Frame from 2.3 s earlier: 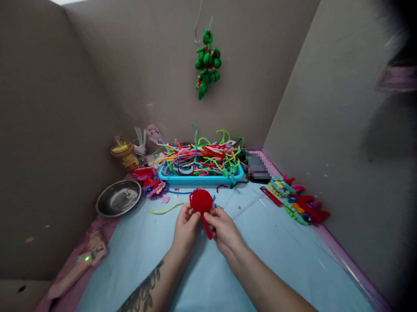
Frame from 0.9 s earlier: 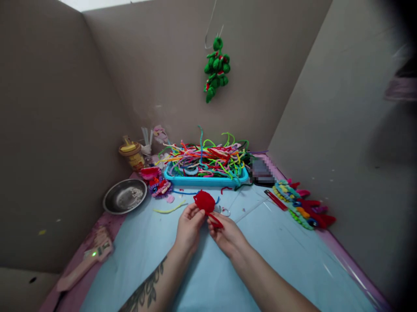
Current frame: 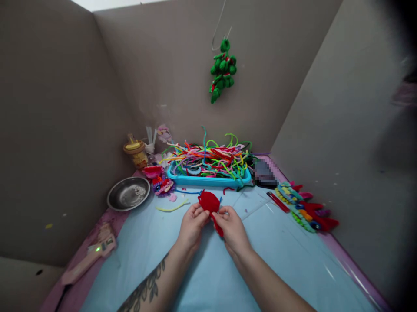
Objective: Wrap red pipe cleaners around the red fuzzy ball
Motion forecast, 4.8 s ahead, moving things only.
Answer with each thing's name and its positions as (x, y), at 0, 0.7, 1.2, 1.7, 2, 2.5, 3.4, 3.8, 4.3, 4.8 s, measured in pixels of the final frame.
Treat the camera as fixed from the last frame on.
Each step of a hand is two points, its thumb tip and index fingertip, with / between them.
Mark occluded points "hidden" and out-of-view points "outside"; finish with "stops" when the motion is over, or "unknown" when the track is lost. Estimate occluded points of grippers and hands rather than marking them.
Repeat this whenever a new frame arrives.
red fuzzy pipe-cleaner ball with tail: (209, 203) (204, 203) (205, 204) (204, 202) (205, 203) (204, 203) (213, 208) (214, 210) (221, 213) (221, 215)
left hand: (211, 212)/(205, 204) (205, 211)/(196, 201) (209, 214)/(203, 200) (207, 210)/(198, 196) (207, 211)/(197, 197) (206, 210)/(197, 196) (216, 220)/(211, 202) (215, 221)/(211, 202) (217, 225)/(222, 217) (214, 218)/(215, 222)
right hand: (212, 212)/(221, 214) (209, 216)/(216, 213) (214, 216)/(219, 215) (216, 216)/(220, 216) (217, 214)/(221, 215) (214, 215)/(219, 217) (223, 207)/(219, 211) (223, 208)/(220, 211) (255, 198)/(254, 201) (265, 193)/(262, 195)

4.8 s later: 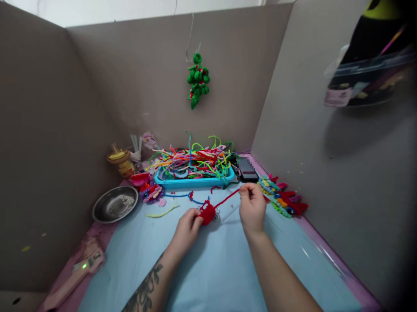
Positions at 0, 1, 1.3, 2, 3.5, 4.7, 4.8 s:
red fuzzy pipe-cleaner ball with tail: (207, 213) (193, 205) (192, 206) (186, 203) (205, 211) (201, 218) (200, 218)
left hand: (202, 217)/(203, 221) (190, 206)/(190, 206) (183, 205)/(187, 202) (184, 204)/(185, 200) (201, 219)/(199, 221) (195, 215)/(196, 218) (191, 211)/(194, 212)
right hand: (243, 188)/(241, 191) (198, 241)/(196, 243) (199, 235)/(198, 236) (205, 222)/(205, 223) (202, 221)/(202, 194) (200, 234)/(195, 200) (201, 233)/(195, 200)

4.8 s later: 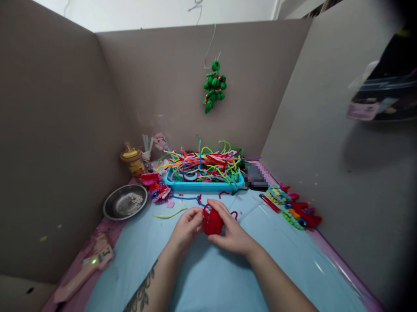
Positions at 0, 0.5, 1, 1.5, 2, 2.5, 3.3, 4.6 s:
left hand: (203, 213)/(206, 215) (202, 212)/(202, 217) (208, 219)/(205, 220) (207, 216)/(207, 219) (204, 217)/(205, 216) (207, 219)/(208, 222) (209, 224)/(211, 226) (208, 222)/(212, 224)
right hand: (211, 237)/(207, 203) (214, 227)/(209, 202) (215, 224)/(211, 204) (214, 222)/(211, 202) (211, 222)/(210, 204) (216, 215)/(212, 210) (216, 218)/(213, 217) (213, 219)/(213, 222)

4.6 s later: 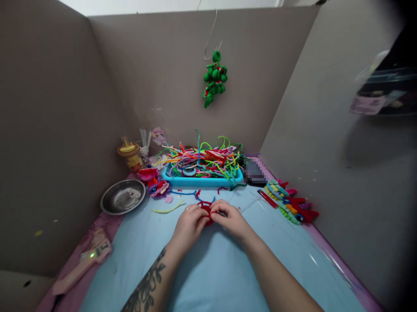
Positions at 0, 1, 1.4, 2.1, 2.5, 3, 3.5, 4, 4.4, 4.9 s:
red fuzzy pipe-cleaner ball with tail: (207, 215) (207, 224) (206, 217) (206, 216) (208, 222) (209, 224) (207, 223) (209, 226) (207, 224) (211, 225)
left hand: (206, 217)/(210, 219) (205, 214)/(205, 221) (204, 212)/(206, 219) (206, 215)/(209, 219) (204, 213)/(208, 214) (207, 220)/(209, 227) (206, 214)/(205, 219) (208, 220)/(207, 224) (207, 216)/(205, 221) (213, 223)/(209, 230)

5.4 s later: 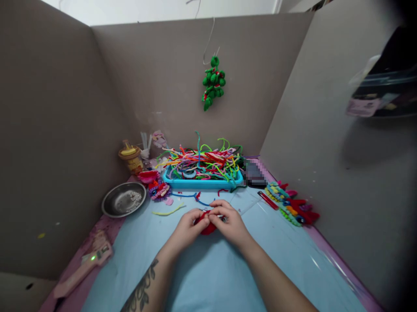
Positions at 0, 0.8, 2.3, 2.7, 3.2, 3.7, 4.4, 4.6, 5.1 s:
red fuzzy pipe-cleaner ball with tail: (208, 224) (209, 227) (209, 224) (211, 228) (212, 227) (212, 226) (211, 227) (213, 228) (208, 211)
left hand: (210, 219)/(207, 227) (210, 219)/(211, 221) (202, 218)/(205, 223) (207, 220)/(206, 227) (206, 219)/(207, 226) (205, 219)/(208, 224) (207, 219)/(209, 224) (208, 217)/(208, 224) (201, 208)/(203, 210)
right hand: (212, 216)/(209, 218) (213, 215)/(211, 220) (211, 216)/(209, 222) (208, 221)/(210, 224) (213, 212)/(211, 214) (210, 215)/(210, 218) (212, 216)/(210, 222) (212, 213)/(210, 217) (206, 224)/(207, 200)

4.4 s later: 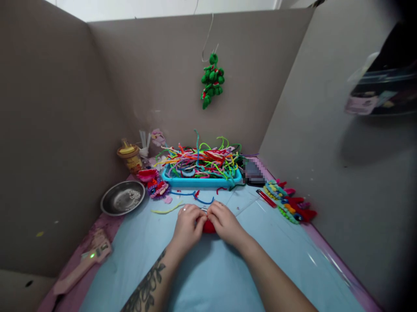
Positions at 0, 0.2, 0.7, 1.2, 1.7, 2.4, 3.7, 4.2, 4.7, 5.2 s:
red fuzzy pipe-cleaner ball with tail: (208, 224) (211, 226) (206, 209) (207, 213) (208, 214) (206, 213) (203, 219) (207, 224) (207, 223) (212, 218)
left hand: (205, 217)/(207, 222) (206, 215)/(206, 221) (198, 206)/(201, 208) (199, 208)/(199, 212) (201, 210)/(197, 204) (204, 216)/(197, 203) (198, 213)/(195, 207) (203, 216)/(201, 213) (201, 211)/(200, 204) (205, 214)/(206, 217)
right hand: (210, 214)/(208, 220) (210, 211)/(208, 215) (204, 222)/(205, 198) (207, 224)/(202, 201) (209, 227)/(201, 199) (206, 224)/(202, 203) (211, 213)/(209, 205) (210, 215)/(205, 212) (212, 214)/(208, 212) (221, 199)/(217, 198)

